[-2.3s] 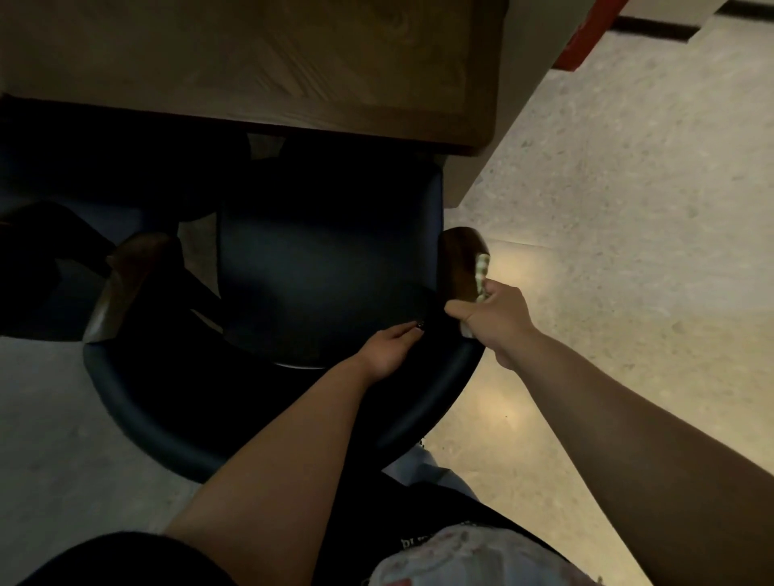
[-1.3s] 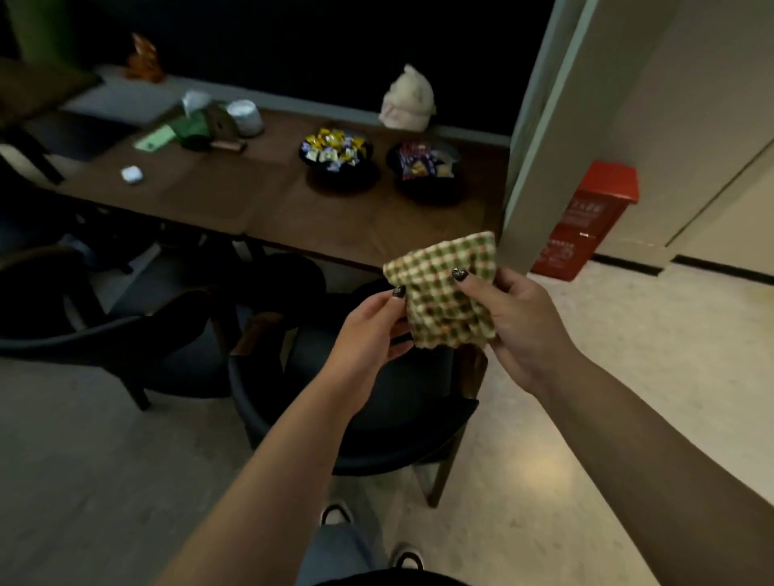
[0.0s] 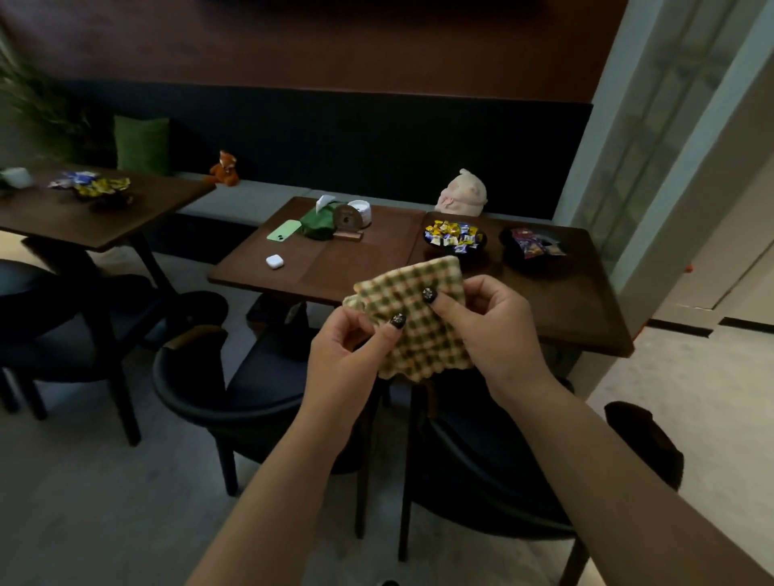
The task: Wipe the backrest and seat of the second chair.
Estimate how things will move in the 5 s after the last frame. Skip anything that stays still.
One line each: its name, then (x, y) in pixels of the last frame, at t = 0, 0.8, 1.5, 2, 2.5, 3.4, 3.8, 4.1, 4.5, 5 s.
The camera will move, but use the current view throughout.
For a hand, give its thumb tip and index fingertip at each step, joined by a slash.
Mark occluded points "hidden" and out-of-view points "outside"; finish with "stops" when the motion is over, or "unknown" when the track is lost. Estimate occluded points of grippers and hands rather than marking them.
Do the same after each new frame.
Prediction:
green and cream checkered cloth: (412, 319) (353, 227) (259, 155) (254, 154) (265, 161) (318, 224) (384, 312) (365, 341) (328, 375) (364, 359)
left hand: (399, 325)/(384, 335) (344, 198)/(348, 203) (238, 128)/(262, 145) (235, 104)/(264, 144) (274, 145)/(281, 109) (308, 205)/(312, 176) (328, 309)/(328, 293) (330, 355)/(333, 343) (319, 366)/(323, 360) (320, 358)/(322, 353)
right hand: (429, 294)/(438, 293) (361, 194)/(349, 167) (288, 120)/(284, 90) (274, 112)/(270, 104) (253, 128)/(255, 112) (319, 210)/(331, 213) (385, 309)/(388, 299) (357, 354)/(360, 346) (318, 372)/(326, 382) (334, 390)/(345, 382)

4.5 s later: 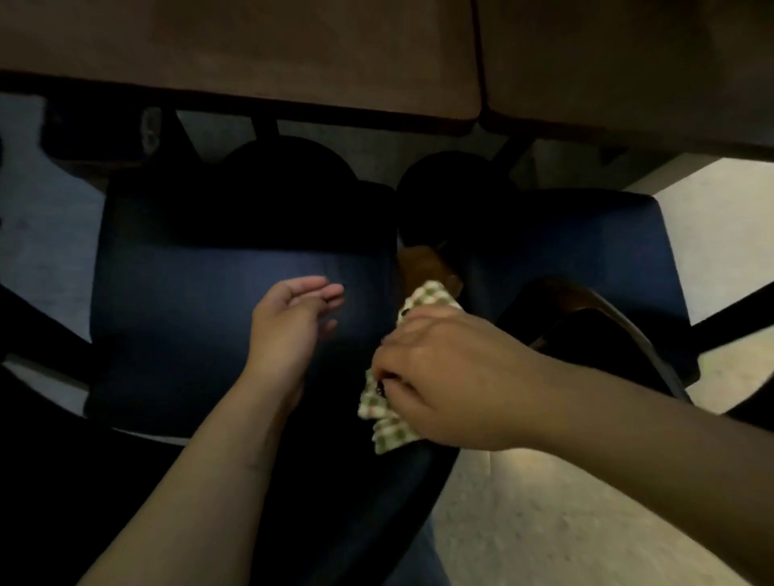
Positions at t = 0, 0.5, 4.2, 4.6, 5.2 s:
green and cream checkered cloth: (399, 362) (416, 256) (403, 270) (412, 254) (427, 330)
left hand: (321, 300)/(326, 283) (316, 280)/(315, 265) (412, 299)/(411, 304) (475, 351)/(464, 332) (500, 407)/(523, 356)
right hand: (375, 371)/(392, 377) (375, 346)/(377, 307) (410, 265)/(397, 261) (423, 250)/(425, 273) (446, 293)/(430, 324)

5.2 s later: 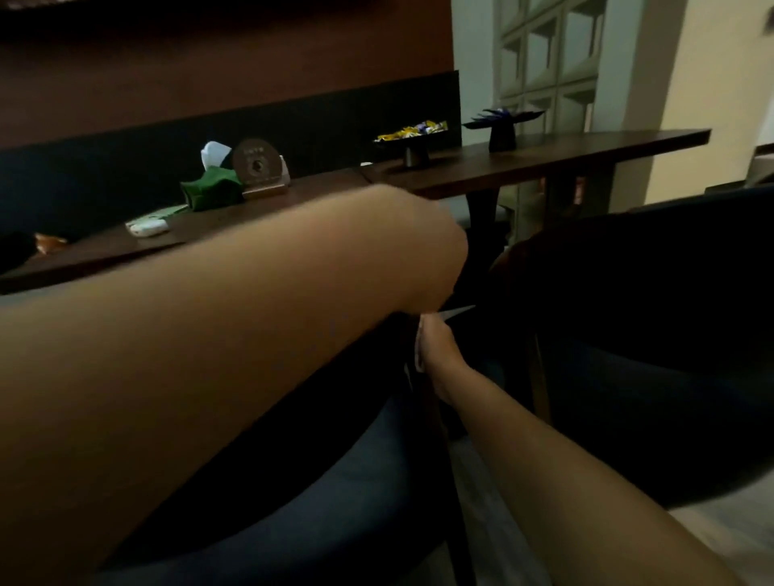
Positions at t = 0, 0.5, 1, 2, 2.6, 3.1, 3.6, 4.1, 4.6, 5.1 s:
green and cream checkered cloth: (418, 348) (411, 402) (408, 367) (408, 380) (422, 329) (435, 423) (435, 336) (396, 253) (356, 249) (342, 249)
left hand: (448, 274)/(448, 240) (415, 491)/(421, 431) (406, 494)/(413, 455) (402, 494)/(410, 457) (403, 492)/(409, 455) (402, 492)/(409, 456) (406, 503)/(411, 470) (361, 469)/(381, 414) (246, 358)/(218, 296) (244, 363)/(221, 293)
right hand: (420, 308)/(412, 329) (436, 380)/(417, 396) (406, 316)/(409, 340) (402, 325)/(407, 354) (424, 335)/(418, 322) (438, 427)/(439, 400) (446, 336)/(431, 319) (405, 244)/(377, 236) (357, 219)/(355, 260) (345, 218)/(321, 246)

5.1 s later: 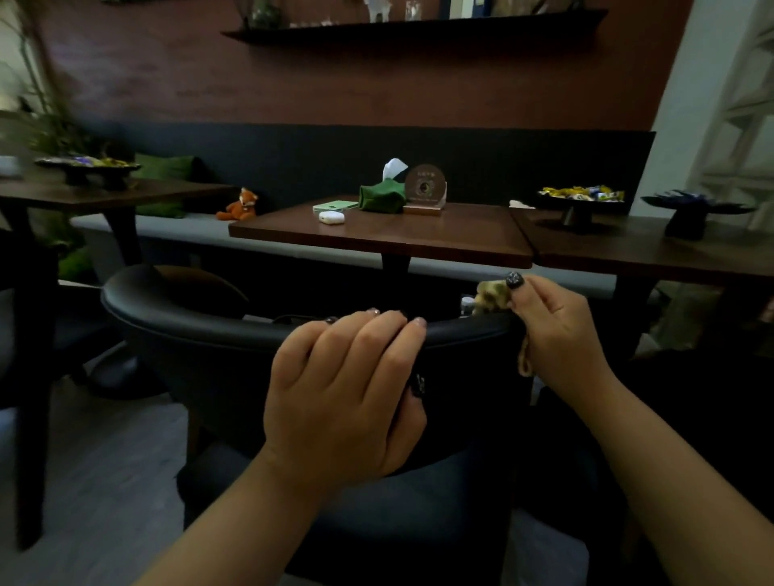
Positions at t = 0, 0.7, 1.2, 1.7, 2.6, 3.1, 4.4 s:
green and cream checkered cloth: (496, 302) (482, 294) (319, 296) (258, 289) (171, 284) (206, 311) (554, 308)
left hand: (409, 368)/(413, 314) (255, 346)/(226, 342) (235, 341)/(216, 341) (132, 295)/(183, 304) (39, 238)/(106, 241) (28, 219)/(137, 239) (392, 387)/(369, 337)
right hand: (508, 278)/(480, 294) (499, 274)/(479, 304) (315, 275)/(325, 324) (268, 277)/(260, 342) (84, 273)/(100, 272) (117, 303)/(130, 307) (545, 323)/(524, 323)

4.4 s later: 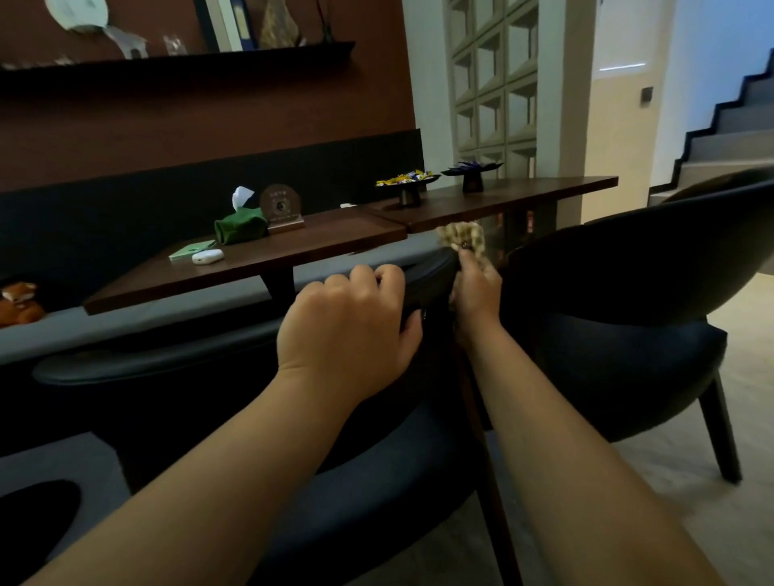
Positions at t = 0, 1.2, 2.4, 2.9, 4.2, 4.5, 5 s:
green and cream checkered cloth: (463, 239) (469, 315) (460, 319) (459, 310) (453, 337) (460, 272) (393, 296)
left hand: (421, 311)/(378, 294) (418, 308)/(376, 290) (310, 433)/(320, 433) (326, 433)/(306, 442) (325, 432)/(318, 427) (320, 430)/(306, 433) (329, 440)/(332, 431)
right hand: (461, 252)/(449, 257) (464, 316)/(449, 317) (457, 353)/(462, 306) (453, 342)/(457, 296) (433, 366)/(444, 328) (457, 314)/(466, 269) (409, 341)/(398, 304)

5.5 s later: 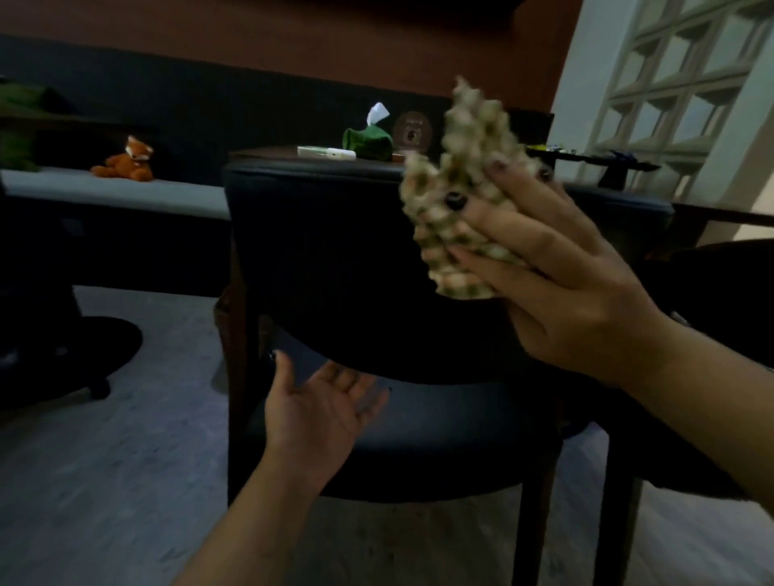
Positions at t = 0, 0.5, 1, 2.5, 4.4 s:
green and cream checkered cloth: (466, 193) (209, 194) (234, 264) (242, 223) (335, 372)
left hand: (287, 345)/(358, 340) (249, 364)/(347, 353) (233, 390)/(332, 368) (233, 367)/(324, 351) (276, 359)/(357, 342)
right hand: (479, 253)/(453, 229) (210, 239)/(204, 202) (238, 329)/(237, 308) (275, 258)/(270, 243) (356, 393)/(338, 373)

